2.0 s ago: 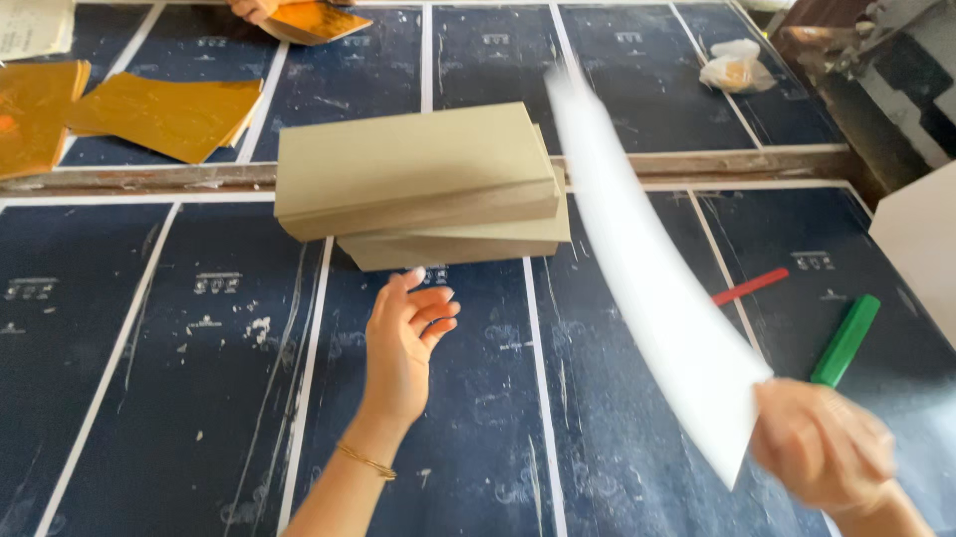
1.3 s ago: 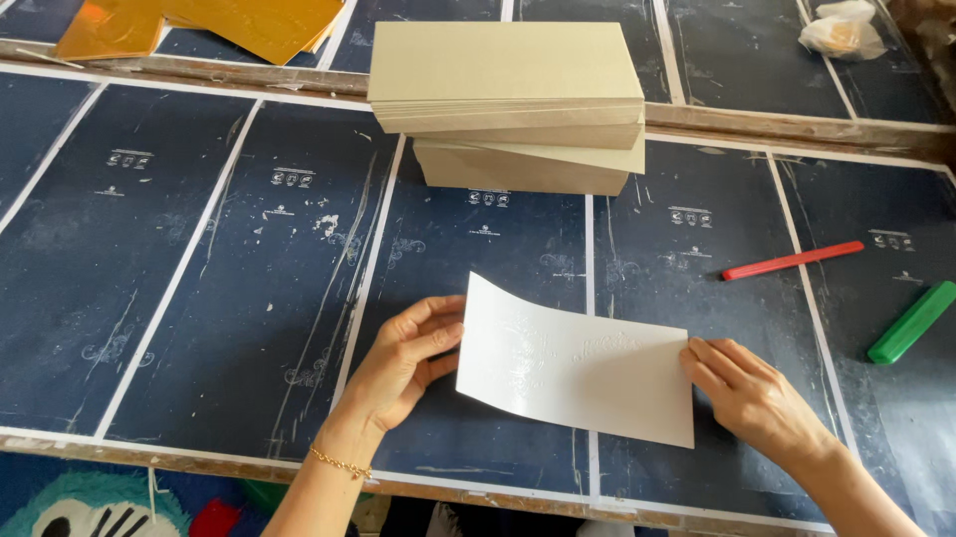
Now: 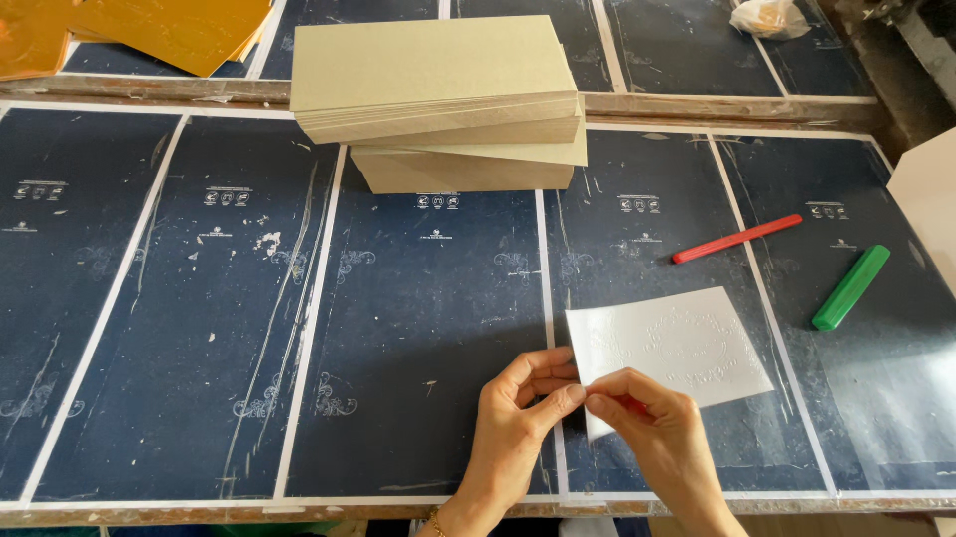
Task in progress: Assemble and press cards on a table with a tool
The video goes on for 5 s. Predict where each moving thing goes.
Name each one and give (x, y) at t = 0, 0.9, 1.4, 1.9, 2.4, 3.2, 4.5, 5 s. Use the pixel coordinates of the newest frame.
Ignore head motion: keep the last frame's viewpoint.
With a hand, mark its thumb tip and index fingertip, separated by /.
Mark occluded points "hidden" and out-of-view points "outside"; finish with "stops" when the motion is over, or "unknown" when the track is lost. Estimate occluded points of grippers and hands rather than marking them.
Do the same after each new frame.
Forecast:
embossed gold foil sheet with white back: (668, 355) (686, 370) (552, 373) (537, 372) stops
grey cardboard rectangle: hidden hidden (429, 59) (422, 63) (451, 249) (534, 368) stops
left hand: (584, 386)/(577, 354) (627, 405)/(607, 375) (431, 372)/(425, 334) (414, 353)/(414, 351) (284, 293)/(279, 236) (414, 384)/(418, 341) (418, 397)/(423, 346) (430, 396)/(443, 353)
right hand: (588, 400)/(584, 408) (623, 400)/(609, 414) (626, 230)/(616, 218) (535, 96)/(542, 69) (610, 260)/(620, 246) (664, 394)/(655, 368) (651, 414)/(649, 360) (665, 411)/(652, 374)

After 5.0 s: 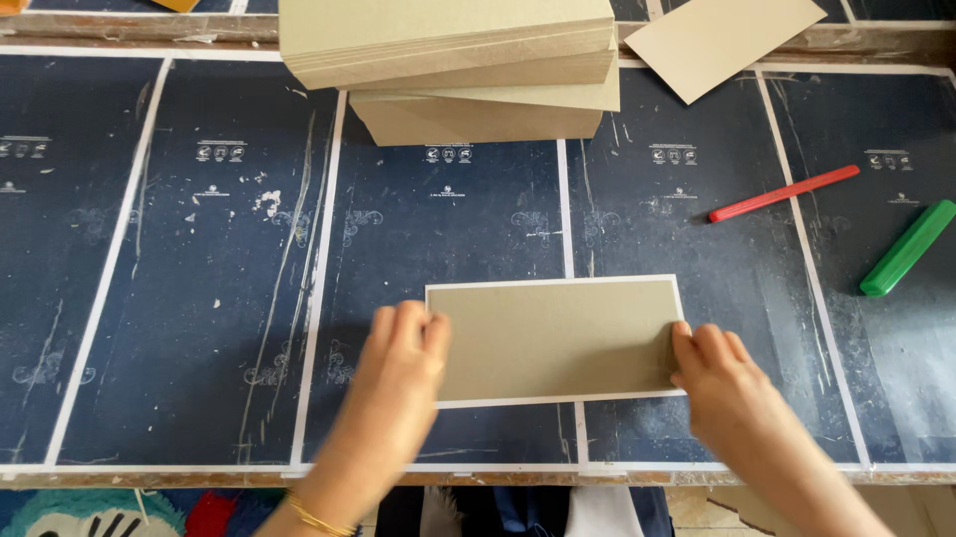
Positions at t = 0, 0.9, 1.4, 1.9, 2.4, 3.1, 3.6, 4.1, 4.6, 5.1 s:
embossed gold foil sheet with white back: (554, 340) (560, 443) (476, 300) (495, 265) (559, 321) (563, 331) stops
grey cardboard rectangle: (554, 340) (559, 443) (559, 399) (559, 359) (560, 321) (574, 327) (577, 336) stops
embossed gold foil sheet with white back: (723, 39) (723, 39) (723, 39) (723, 39) (723, 39) (725, 4) (690, 65) (560, 265) (511, 354) (536, 340)
left hand: (446, 366)/(458, 322) (533, 484)/(545, 442) (435, 303)/(423, 299) (471, 266)/(455, 265) (550, 386)/(538, 335) (578, 375)/(574, 304) (557, 275)/(554, 261) (467, 314)/(482, 270) (399, 334)/(409, 298) (394, 319)/(408, 287)
right hand: (691, 380)/(679, 342) (690, 460)/(634, 401) (723, 365)/(726, 323) (721, 366)/(725, 325) (734, 335)/(730, 307) (693, 71)/(688, 79) (700, 155)/(701, 164) (721, 268)/(728, 223) (687, 303)/(684, 228) (676, 328)/(651, 256)

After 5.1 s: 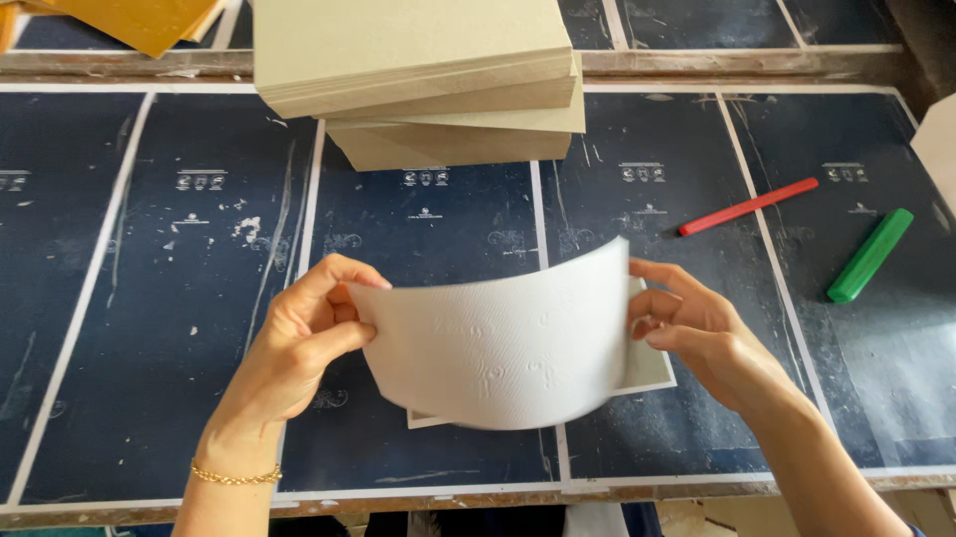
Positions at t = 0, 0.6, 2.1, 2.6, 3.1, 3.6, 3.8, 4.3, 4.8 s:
embossed gold foil sheet with white back: (500, 346) (528, 343) (505, 367) (505, 367) (484, 351) (513, 334) (526, 331) stops
grey cardboard rectangle: hidden (411, 44) (524, 329) (528, 334) stops
left hand: (368, 333)/(381, 300) (407, 338)/(414, 275) (400, 356)/(386, 312) (401, 366)/(401, 321) (409, 365)/(407, 329) (405, 368)/(409, 333) (403, 368)/(408, 330) (516, 374)/(507, 304) (523, 376)/(514, 309)
right hand: (650, 334)/(623, 265) (668, 361)/(661, 302) (666, 338)/(662, 309) (660, 345)/(650, 316) (667, 345)/(655, 317) (663, 346)/(653, 326) (660, 343)/(648, 324) (645, 361)/(645, 316) (645, 356)/(644, 315)

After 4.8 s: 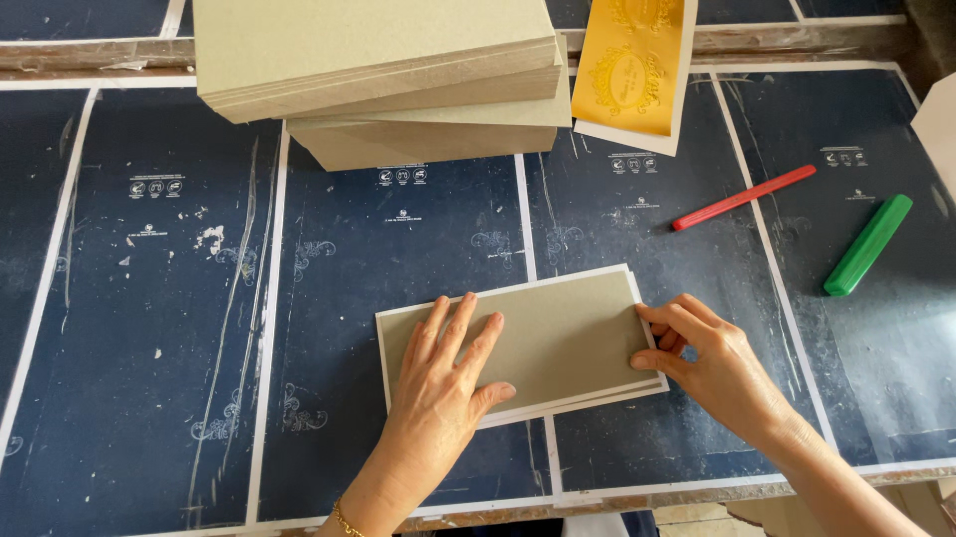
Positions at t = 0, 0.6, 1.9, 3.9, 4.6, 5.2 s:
embossed gold foil sheet with white back: (629, 63) (629, 63) (702, 142) (713, 330) (492, 391) (511, 423)
embossed gold foil sheet with white back: (653, 140) (653, 140) (744, 224) (783, 263) stops
grey cardboard rectangle: hidden hidden (373, 8) (373, 8) (373, 8) (373, 31)
left hand: (512, 389)/(501, 320) (456, 207)/(457, 172) (605, 297)/(610, 288) (449, 316)/(497, 293) (394, 381)/(395, 339) (387, 349)/(382, 370)
right hand: (638, 361)/(637, 318) (634, 358)/(644, 334) (761, 220)/(773, 211) (851, 273)/(851, 287) (657, 254)/(683, 240) (547, 65)/(551, 46)

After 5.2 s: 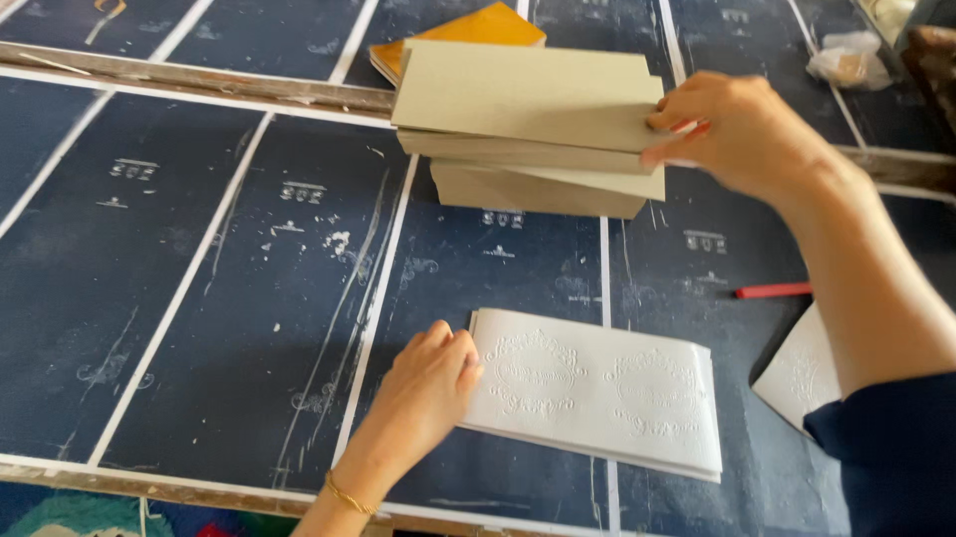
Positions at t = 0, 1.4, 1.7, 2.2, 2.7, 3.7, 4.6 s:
embossed gold foil sheet with white back: (592, 388) (592, 388) (592, 388) (584, 395) (582, 389) (615, 375) (607, 377)
grey cardboard rectangle: (526, 95) (603, 370) (595, 378) (589, 387) stops
left hand: (470, 356)/(460, 375) (489, 370)/(479, 330) (469, 372)/(479, 336) (466, 378)/(476, 345) (465, 377)/(479, 344) (468, 381)/(483, 340) (663, 420)/(659, 344)
right hand: (654, 142)/(659, 128) (727, 439)/(730, 404) (718, 438)/(716, 407) (723, 440)/(716, 407) (724, 439)/(719, 403) (716, 435)/(708, 396) (716, 428)/(704, 397)

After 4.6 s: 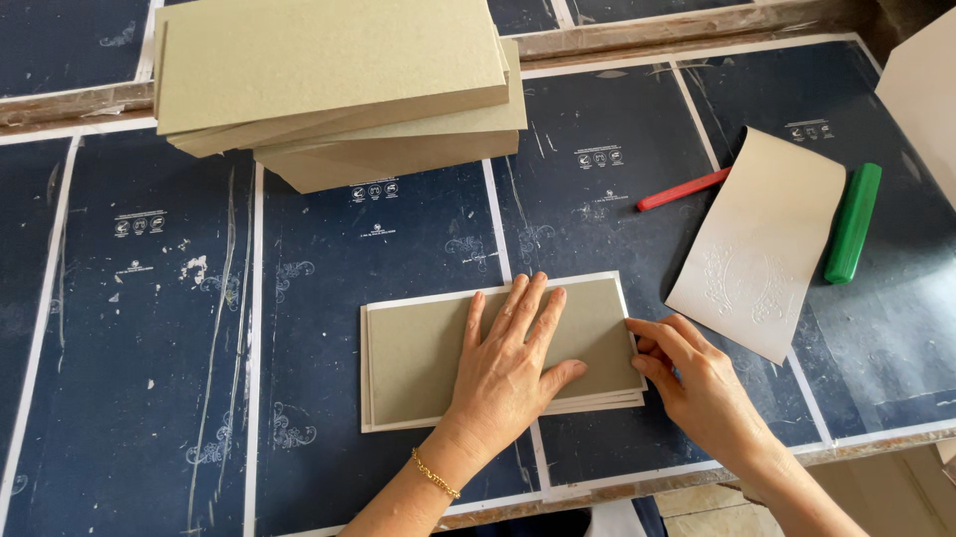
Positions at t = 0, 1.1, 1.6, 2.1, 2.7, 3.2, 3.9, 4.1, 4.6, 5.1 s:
embossed gold foil sheet with white back: (500, 349) (498, 351) (500, 365) (492, 366) (495, 365) (499, 380) (467, 376) stops
grey cardboard rectangle: (500, 349) (498, 351) (500, 366) (492, 366) (495, 365) (499, 380) (467, 376) stops
left hand: (582, 367)/(561, 292) (580, 359)/(558, 291) (582, 366)/(560, 302) (596, 417)/(556, 305) (595, 414)/(554, 303) (415, 338)/(433, 298) (357, 376)/(364, 338) (356, 379)/(358, 338) (356, 378)/(364, 333) (329, 272)/(341, 250)
right hand: (641, 357)/(626, 327) (629, 377)/(622, 326) (646, 384)/(631, 341) (637, 415)/(635, 384) (643, 404)/(641, 380) (575, 369)/(571, 336) (430, 422)/(384, 356) (429, 421)/(386, 356) (437, 420)/(395, 355) (504, 396)/(472, 355)

